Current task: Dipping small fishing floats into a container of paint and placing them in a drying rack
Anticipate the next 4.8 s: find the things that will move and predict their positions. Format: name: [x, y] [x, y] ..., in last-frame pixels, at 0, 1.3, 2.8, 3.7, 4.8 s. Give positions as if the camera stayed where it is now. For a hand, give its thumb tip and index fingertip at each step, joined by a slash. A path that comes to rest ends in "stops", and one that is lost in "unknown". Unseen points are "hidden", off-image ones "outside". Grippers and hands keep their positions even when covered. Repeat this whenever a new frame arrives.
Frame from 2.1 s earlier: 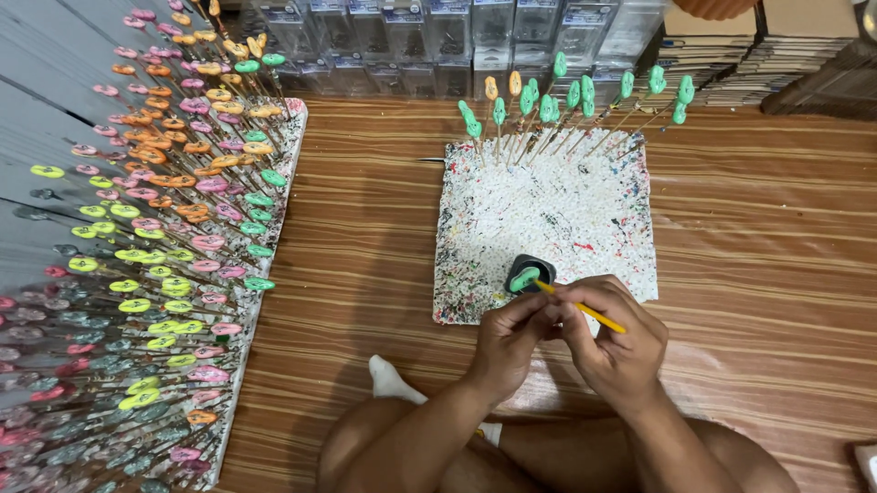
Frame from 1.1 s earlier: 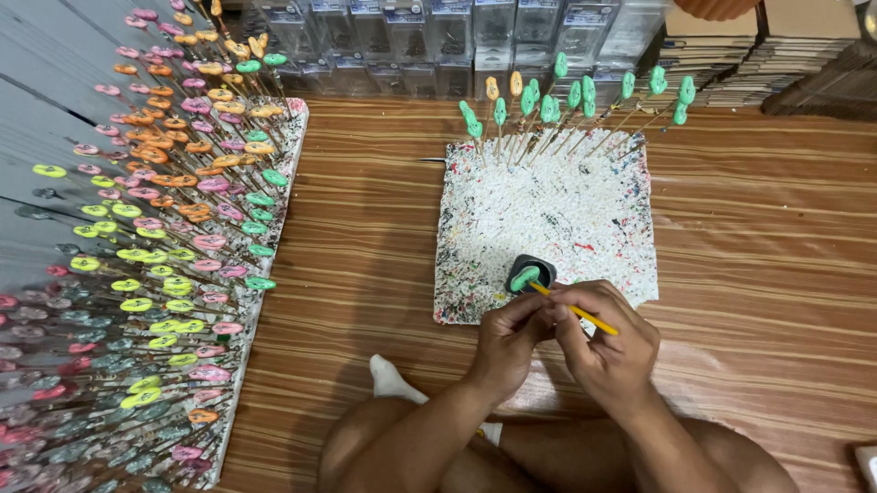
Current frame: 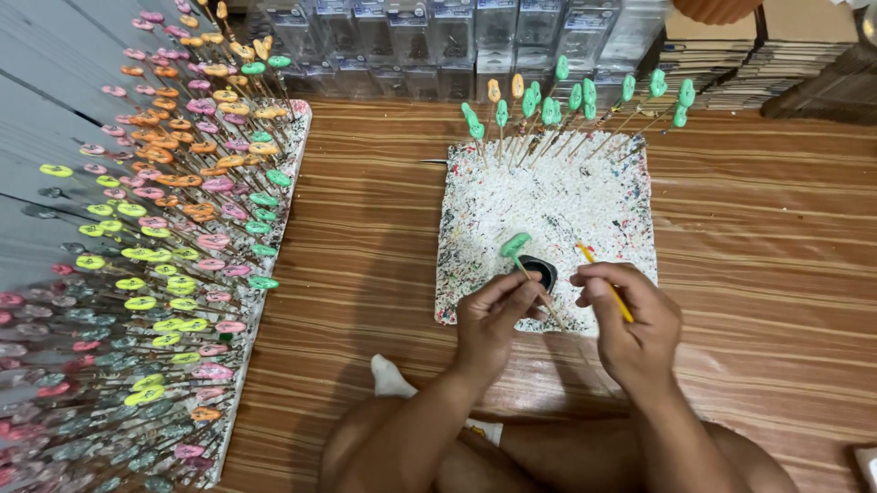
thin yellow paintbrush: [606, 283] [626, 275] [598, 223] [576, 155] [566, 154]
green float on a stick: [514, 245] [637, 221] [640, 186] [627, 110] [604, 99]
left hand: [531, 288]/[537, 276] [489, 234]/[484, 221] [506, 220]/[493, 200] stops
right hand: [595, 281]/[584, 274] [598, 282]/[600, 273] [586, 223]/[591, 221] [568, 147]/[569, 143] [559, 146]/[560, 144]

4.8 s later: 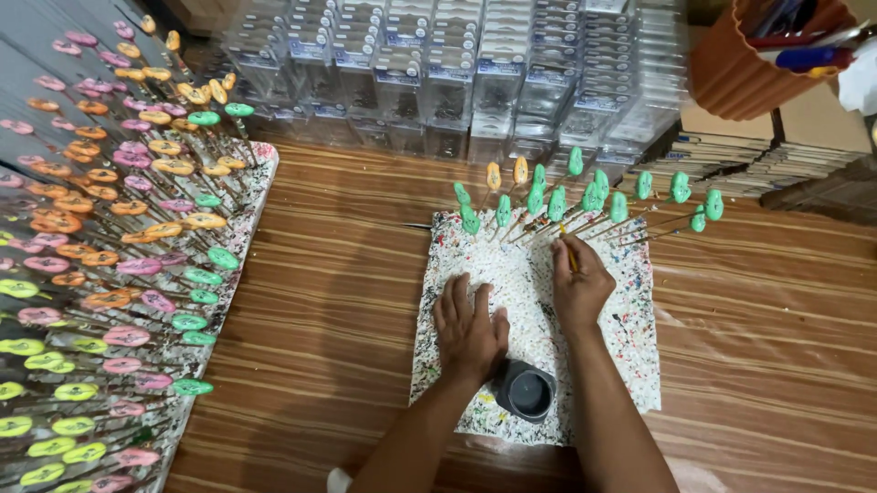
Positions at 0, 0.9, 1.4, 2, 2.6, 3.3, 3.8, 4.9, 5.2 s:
thin yellow paintbrush: [569, 252] [567, 248] [560, 261] [571, 287] [582, 354] [626, 410] [610, 422] [580, 354] [577, 359]
left hand: [500, 312]/[487, 288] [501, 310]/[488, 286] [503, 311]/[490, 286] [501, 309]/[490, 288] [470, 312]/[466, 293] [488, 405]/[486, 382] [508, 459]/[500, 425] [485, 381]/[470, 346] [486, 385]/[474, 347]
right hand: [561, 242]/[563, 240] [561, 241]/[564, 235] [554, 268]/[554, 258] [579, 298]/[571, 293] [589, 367]/[584, 355] [629, 422]/[627, 403] [613, 433]/[606, 419] [583, 371]/[581, 358] [580, 373]/[580, 363]

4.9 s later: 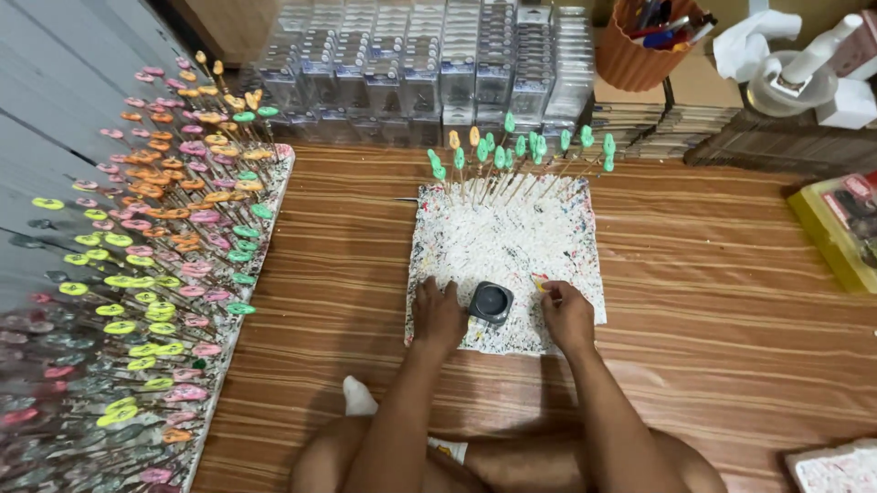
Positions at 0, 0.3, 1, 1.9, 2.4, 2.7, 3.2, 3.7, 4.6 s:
thin yellow paintbrush: [543, 288] [542, 293] [541, 299] [544, 303] [541, 301] [541, 297] [543, 295] [543, 296] [551, 318]
right hand: [546, 301]/[545, 291] [545, 304]/[545, 297] [546, 308]/[545, 301] [547, 311]/[543, 305] [544, 310]/[541, 304] [547, 303]/[544, 298] [546, 302]/[541, 296] [548, 302]/[541, 297] [548, 325]/[546, 317]

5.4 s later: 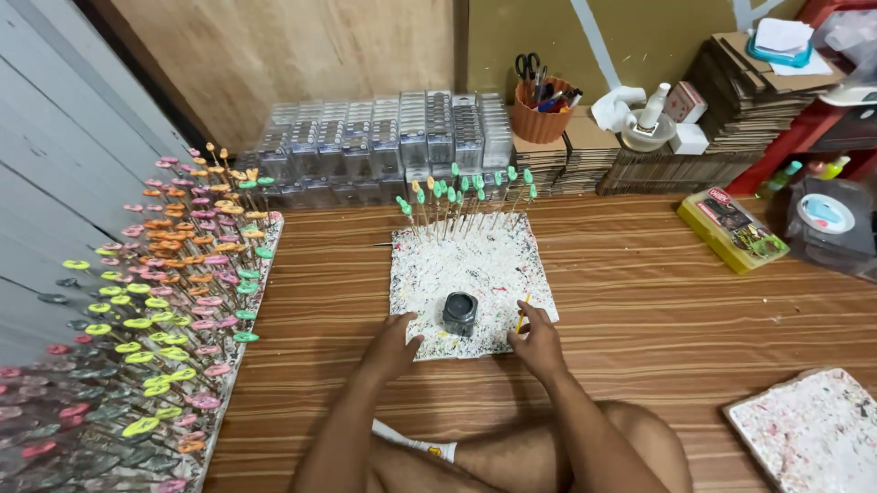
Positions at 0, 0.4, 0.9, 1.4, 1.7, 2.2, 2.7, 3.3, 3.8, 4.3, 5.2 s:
thin yellow paintbrush: [523, 315] [512, 306] [501, 291] [501, 289] [501, 288] [501, 292] [491, 291] [471, 277] stops
green float on a stick: [406, 208] [406, 208] [406, 208] [406, 208] [406, 208] [406, 208] [408, 215] [388, 224] [426, 233] [421, 249] [327, 200]
left hand: [418, 338]/[415, 317] [418, 318]/[412, 300] [413, 291]/[408, 276] [419, 255]/[411, 240] [419, 246]/[413, 235] [418, 242]/[415, 235] [419, 245]/[418, 236] [411, 241]/[415, 236] [416, 253]/[423, 249] [394, 304]/[400, 291] [314, 284]/[285, 279]
right hand: [511, 337]/[520, 304] [503, 328]/[507, 295] [492, 323]/[495, 292] [493, 319]/[495, 293] [495, 316]/[497, 294] [495, 319]/[499, 300] [494, 319]/[494, 301] [479, 290]/[476, 281] [463, 268]/[463, 251] [403, 290]/[401, 286] [305, 228]/[308, 230]

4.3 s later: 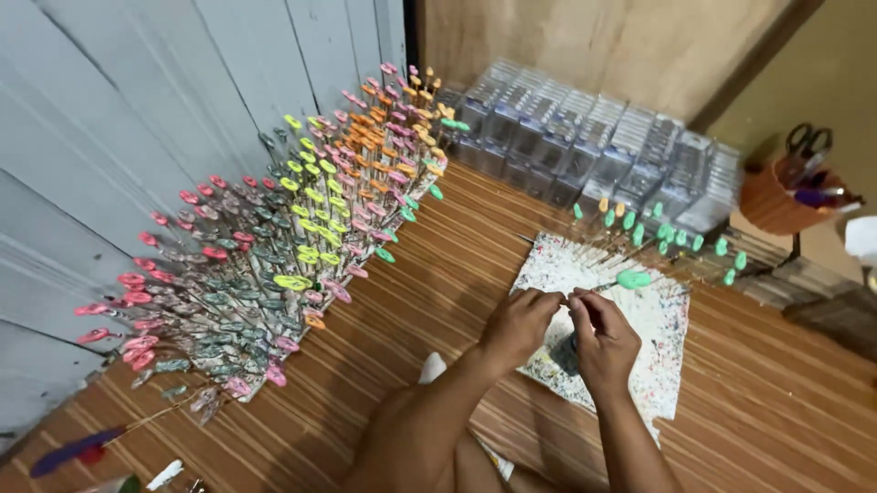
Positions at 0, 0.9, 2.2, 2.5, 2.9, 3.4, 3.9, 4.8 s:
green float on a stick: [633, 278] [520, 159] [478, 133] [473, 138] [470, 139] [468, 136] stops
green float on a stick: [577, 211] [577, 211] [577, 211] [577, 211] [577, 211] [577, 211] [577, 211] [585, 184]
left hand: [553, 307]/[565, 298] [461, 235]/[440, 217] [463, 232]/[443, 215] [465, 232]/[444, 212] [465, 233]/[444, 211] [466, 231]/[446, 212] [457, 230]/[438, 215] [457, 229]/[438, 213]
right hand: [577, 301]/[577, 297] [490, 184]/[491, 187] [455, 160]/[457, 163] [452, 166]/[452, 165] [451, 171]/[452, 172] [447, 168]/[445, 164] [515, 213]/[520, 212] [575, 215]/[579, 216]

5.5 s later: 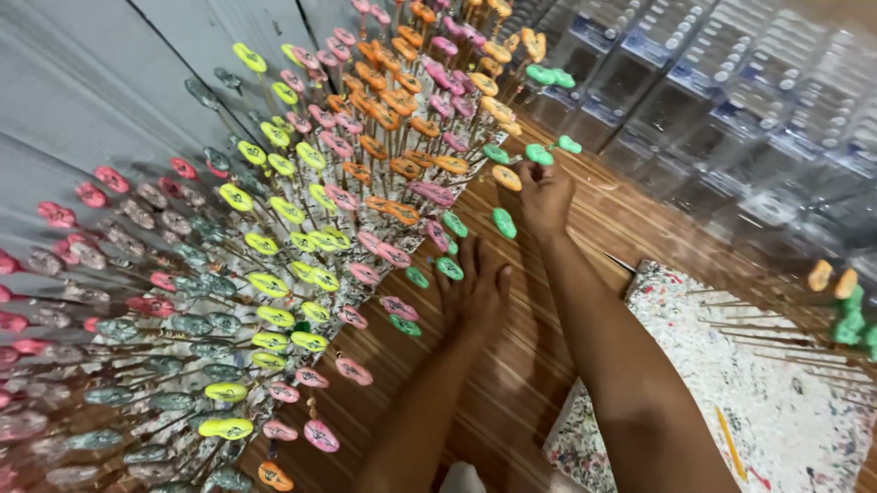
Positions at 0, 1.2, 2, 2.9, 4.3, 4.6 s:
green float on a stick: [569, 144] [538, 138] [531, 141] [497, 141] hidden hidden
left hand: [509, 271]/[480, 240] [508, 272]/[480, 239] [509, 270]/[479, 238] [497, 281]/[480, 256] outside/[566, 492] outside
right hand: [522, 164]/[517, 164] [501, 162]/[505, 172] [501, 166]/[504, 161] [611, 466]/[603, 450] outside outside

